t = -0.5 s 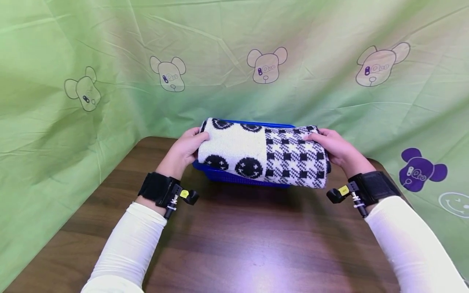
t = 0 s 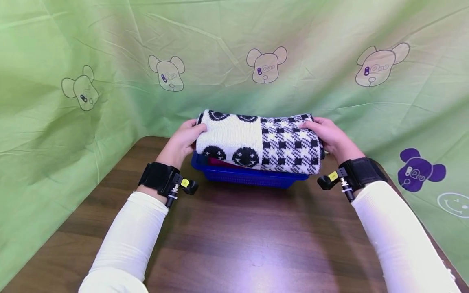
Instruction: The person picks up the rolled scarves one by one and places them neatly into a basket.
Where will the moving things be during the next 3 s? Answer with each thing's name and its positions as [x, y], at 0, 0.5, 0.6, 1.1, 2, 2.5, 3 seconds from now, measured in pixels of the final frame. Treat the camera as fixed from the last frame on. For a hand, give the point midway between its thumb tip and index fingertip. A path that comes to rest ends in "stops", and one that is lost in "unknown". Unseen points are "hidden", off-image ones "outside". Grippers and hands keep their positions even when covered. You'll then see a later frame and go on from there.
left hand: [207, 127] [211, 125] [211, 125] [210, 128] [209, 132] [212, 140] unknown
right hand: [303, 124] [302, 122] [301, 122] [297, 126] [296, 134] [294, 140] unknown

